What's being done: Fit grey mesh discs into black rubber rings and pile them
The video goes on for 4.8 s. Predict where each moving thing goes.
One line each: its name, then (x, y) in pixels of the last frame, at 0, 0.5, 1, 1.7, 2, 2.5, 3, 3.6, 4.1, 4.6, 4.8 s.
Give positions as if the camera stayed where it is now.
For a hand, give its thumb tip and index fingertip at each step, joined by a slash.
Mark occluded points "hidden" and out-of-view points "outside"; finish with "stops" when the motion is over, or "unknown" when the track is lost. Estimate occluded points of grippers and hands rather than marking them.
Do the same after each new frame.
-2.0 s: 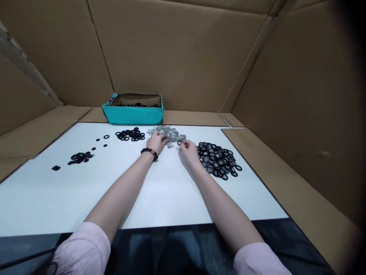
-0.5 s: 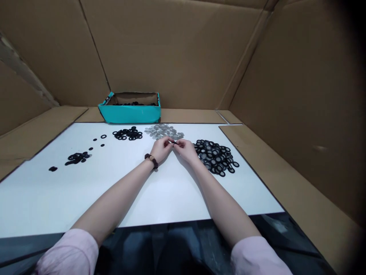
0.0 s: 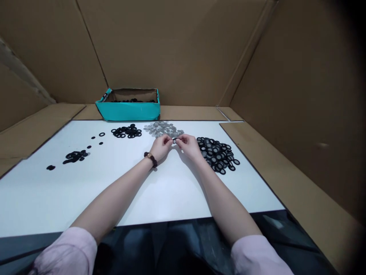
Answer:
black rubber ring: (174, 141) (175, 144) (173, 144) (174, 147) (172, 146) (172, 148) (172, 146) (172, 143) stops
left hand: (172, 141)/(172, 144) (173, 143)/(173, 146) (171, 141)/(172, 145) (172, 147)/(170, 150) (170, 146)/(169, 149) (172, 149)/(168, 151) (172, 146)/(170, 148) (173, 145)/(168, 147) (173, 142)/(169, 144) (173, 142)/(169, 144) (175, 145)/(172, 146)
right hand: (177, 140)/(177, 142) (173, 145)/(177, 146) (173, 144)/(177, 146) (171, 143)/(176, 149) (171, 143)/(177, 149) (169, 142)/(175, 149) (172, 142)/(177, 149) (172, 145)/(171, 142) (171, 144)/(173, 140) (172, 145)/(171, 140) (175, 144)/(172, 142)

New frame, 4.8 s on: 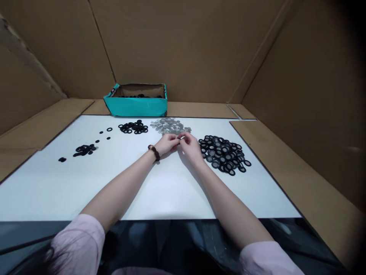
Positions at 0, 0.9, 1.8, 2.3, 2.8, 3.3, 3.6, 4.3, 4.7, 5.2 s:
black rubber ring: (109, 129) hidden (180, 137) (185, 136) (183, 137) (178, 138) (181, 139) (180, 136) (179, 138) (179, 141)
left hand: (181, 142)/(178, 143) (120, 124)/(117, 128) (175, 137)/(178, 135) (172, 133)/(171, 134) (169, 132)/(172, 132) (176, 139)/(176, 139) (178, 140)/(179, 140) (177, 138)/(177, 140) stops
right hand: (181, 141)/(179, 138) (212, 137)/(205, 135) (179, 134)/(179, 138) (185, 133)/(186, 137) (183, 135)/(184, 139) (175, 140)/(179, 140) (179, 143)/(180, 144) (179, 138)/(181, 139) (177, 137)/(179, 141) (179, 137)/(182, 145)

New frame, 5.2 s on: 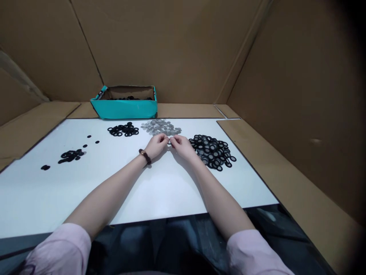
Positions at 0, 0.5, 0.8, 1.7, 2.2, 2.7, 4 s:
right hand: (169, 139)/(173, 146) (169, 142)/(174, 148) (168, 140)/(173, 148) (170, 140)/(173, 147) (171, 140)/(169, 140) (170, 139)/(170, 138) (171, 142)/(165, 139)

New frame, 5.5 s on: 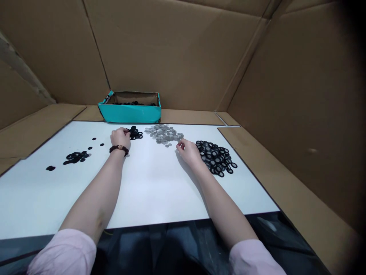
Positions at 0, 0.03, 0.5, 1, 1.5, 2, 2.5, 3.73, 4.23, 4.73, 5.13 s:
black rubber ring: (180, 144) (180, 144) (180, 143) (175, 141) (176, 142) (175, 143) (174, 143) (174, 143) (173, 150) stops
left hand: (128, 133)/(129, 132) (128, 133)/(129, 131) (132, 128)/(134, 124) (166, 138)/(168, 139) (162, 139)/(164, 140) (171, 143)/(172, 144) (172, 143)/(171, 143) (172, 143)/(172, 146) (173, 148)/(170, 152) (172, 146)/(169, 152) (174, 148)/(170, 153)
right hand: (179, 146)/(177, 148) (179, 146)/(177, 148) (179, 144)/(178, 146) (175, 141)/(177, 144) (177, 143)/(179, 146) (174, 144)/(176, 146) (172, 143)/(175, 144) (174, 144)/(177, 147) (174, 148)/(176, 152) (175, 146)/(176, 151) (174, 144)/(178, 152)

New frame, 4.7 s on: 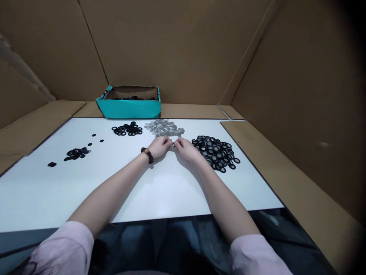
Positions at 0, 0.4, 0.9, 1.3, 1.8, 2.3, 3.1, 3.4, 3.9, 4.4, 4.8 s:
right hand: (175, 142)/(177, 147) (175, 140)/(178, 148) (168, 141)/(174, 149) (171, 140)/(177, 148) (170, 139)/(176, 148) (173, 139)/(178, 148) (172, 144)/(179, 151) (175, 143)/(178, 148) (173, 141)/(180, 148) (173, 141)/(174, 138) (171, 139)/(169, 138)

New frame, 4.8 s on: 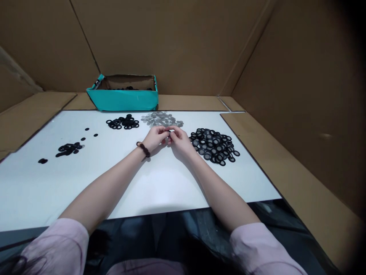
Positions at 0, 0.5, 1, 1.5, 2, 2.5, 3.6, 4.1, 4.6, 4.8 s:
right hand: (169, 132)/(166, 131) (170, 136)/(169, 134) (172, 132)/(171, 129) (171, 137)/(169, 130) (173, 137)/(169, 137) (175, 136)/(170, 132) (172, 134)/(167, 135) (174, 133)/(170, 132) (199, 129)/(194, 129) (204, 135)/(201, 132)

